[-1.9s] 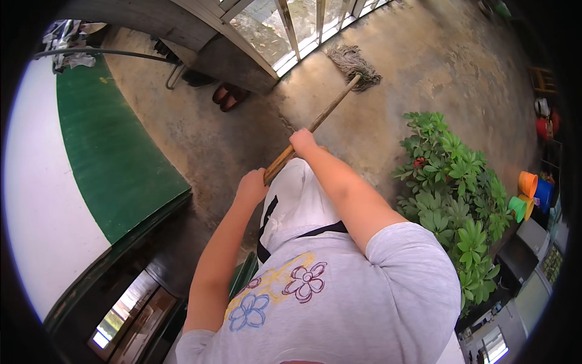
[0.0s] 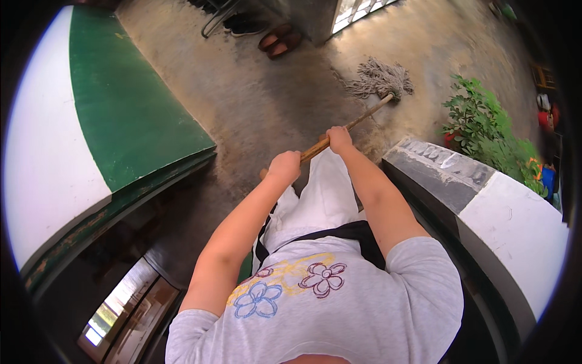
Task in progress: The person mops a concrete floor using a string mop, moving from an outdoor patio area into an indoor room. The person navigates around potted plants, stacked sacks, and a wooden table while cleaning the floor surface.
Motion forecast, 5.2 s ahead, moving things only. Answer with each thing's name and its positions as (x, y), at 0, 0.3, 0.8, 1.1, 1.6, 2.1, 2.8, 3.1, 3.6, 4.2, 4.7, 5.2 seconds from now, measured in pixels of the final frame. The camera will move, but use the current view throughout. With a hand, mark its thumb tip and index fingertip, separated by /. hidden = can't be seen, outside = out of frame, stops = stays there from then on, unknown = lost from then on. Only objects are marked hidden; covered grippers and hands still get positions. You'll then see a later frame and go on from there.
string mop with wooden handle: (350, 125) (291, 143) (224, 190) (243, 179) (337, 143) (291, 168) (335, 244) (342, 266) (341, 250) (355, 202) (367, 253) (364, 297)
left hand: (296, 169)/(296, 159) (223, 208)/(224, 196) (176, 266)/(174, 256) (189, 249)/(186, 241) (259, 192)/(262, 183) (179, 180)/(188, 168) (279, 222)/(287, 217) (316, 241)/(322, 238) (305, 210)/(315, 208) (298, 137)/(321, 138) (350, 223)/(359, 222) (350, 279)/(347, 278)
right hand: (333, 139)/(329, 138) (265, 168)/(264, 165) (208, 227)/(204, 223) (224, 211)/(219, 206) (297, 157)/(295, 152) (226, 165)/(231, 155) (304, 217)/(309, 213) (322, 237)/(326, 235) (321, 211)/(322, 208) (323, 153)/(327, 149) (358, 227)/(359, 227) (354, 288)/(352, 284)

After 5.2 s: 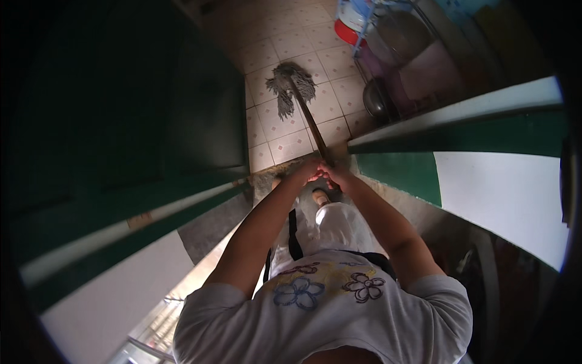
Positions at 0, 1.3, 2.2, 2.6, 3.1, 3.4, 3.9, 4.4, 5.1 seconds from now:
string mop with wooden handle: (307, 116) (319, 168) (354, 268) (372, 268) (387, 267) (389, 262) (395, 267) (419, 244) (477, 198)
left hand: (322, 164)/(325, 162) (314, 196)/(316, 194) (312, 279)/(314, 281) (331, 281)/(333, 283) (346, 281)/(349, 283) (355, 265)/(355, 266) (364, 271)/(362, 272) (393, 255)/(391, 241) (456, 211)/(459, 200)
right hand: (320, 164)/(321, 169) (317, 237)/(324, 223) (294, 317)/(305, 313) (317, 320)/(326, 316) (337, 323)/(346, 318) (341, 327)/(352, 319) (340, 332)/(351, 326) (380, 285)/(387, 279) (460, 224)/(458, 222)

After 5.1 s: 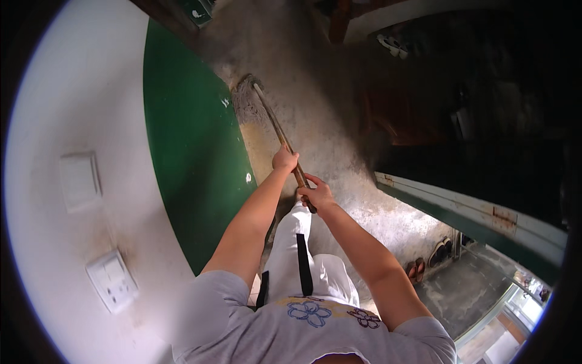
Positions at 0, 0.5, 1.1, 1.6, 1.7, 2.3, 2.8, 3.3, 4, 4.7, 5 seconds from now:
string mop with wooden handle: (274, 123) (300, 129) (320, 98) (262, 14) (256, 4) outside outside outside outside outside outside
left hand: (297, 155)/(284, 144) (343, 182)/(328, 180) (364, 151)/(351, 150) (287, 36)/(282, 40) (276, 22)/(271, 28) outside outside outside outside outside outside
right hand: (300, 192)/(304, 176) (354, 219)/(354, 206) (370, 181)/(372, 165) (271, 34)/(282, 33) (262, 21)/(273, 21) outside outside outside outside outside outside

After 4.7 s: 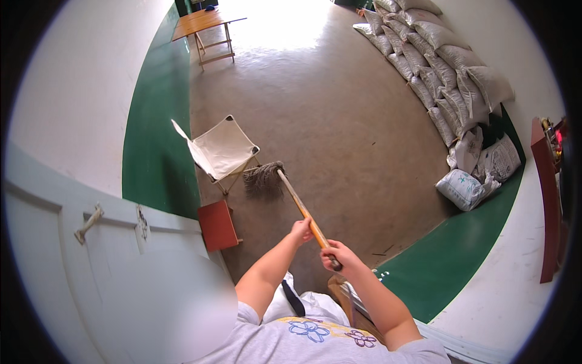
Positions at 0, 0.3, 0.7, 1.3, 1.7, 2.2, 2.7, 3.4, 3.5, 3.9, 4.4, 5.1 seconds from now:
string mop with wooden handle: (298, 202) (326, 210) (342, 184) (326, 111) (331, 108) (361, 150) (384, 210) (372, 150) (366, 140) (341, 108) (339, 137) (320, 208)
left hand: (313, 219)/(315, 226) (355, 243)/(352, 247) (357, 212)/(355, 215) (333, 138)/(331, 139) (335, 131)/(331, 135) (359, 181)/(350, 182) (361, 236)/(356, 231) (350, 174)/(348, 172) (347, 166)/(345, 163) (331, 132)/(327, 133) (321, 165)/(317, 166) (286, 221)/(285, 220)
right hand: (325, 252)/(326, 243) (375, 272)/(375, 261) (377, 233)/(375, 222) (346, 141)/(345, 135) (354, 135)/(351, 127) (371, 187)/(375, 180) (347, 217)/(354, 229) (339, 135)/(349, 148) (336, 127)/(346, 139) (326, 108)/(335, 118) (306, 143)/(321, 149) (267, 174)/(276, 197)

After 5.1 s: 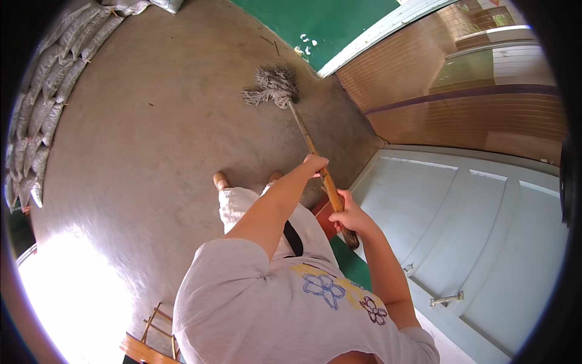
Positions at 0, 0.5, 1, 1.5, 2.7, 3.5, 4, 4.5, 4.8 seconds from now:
string mop with wooden handle: (306, 136) (227, 142) (127, 194) (123, 203) (155, 34) (145, 65) (76, 122) (55, 172) (58, 163)
left hand: (325, 163)/(322, 164) (262, 157)/(261, 159) (158, 179)/(161, 183) (148, 184)/(150, 187) (180, 47)/(177, 55) (173, 81)/(170, 87) (104, 111)/(106, 115) (74, 157)/(76, 158) (75, 150)/(79, 150)
right hand: (332, 217)/(338, 192) (258, 223)/(264, 192) (155, 223)/(150, 199) (133, 191)/(131, 183) (145, 55)/(163, 45) (131, 110)/(152, 91) (75, 124)/(82, 112) (47, 156)/(52, 152) (50, 138)/(55, 138)

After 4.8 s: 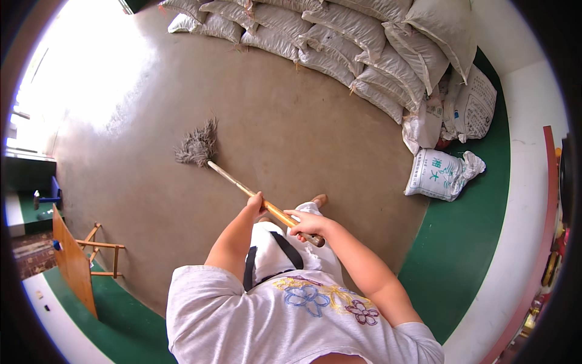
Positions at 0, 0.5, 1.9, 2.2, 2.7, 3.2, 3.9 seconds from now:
string mop with wooden handle: (242, 187) (304, 145) (349, 122) (322, 139) (297, 153) (214, 85) (185, 123)
left hand: (261, 192)/(263, 198) (318, 158)/(318, 164) (351, 155)/(347, 156) (323, 180)/(320, 182) (302, 194)/(299, 196) (234, 112)/(232, 117) (211, 151)/(210, 156)
right hand: (291, 233)/(285, 212) (363, 190)/(353, 172) (361, 172)/(365, 166) (321, 212)/(331, 200) (284, 229)/(298, 217) (198, 117)/(215, 110) (178, 178)/(193, 165)

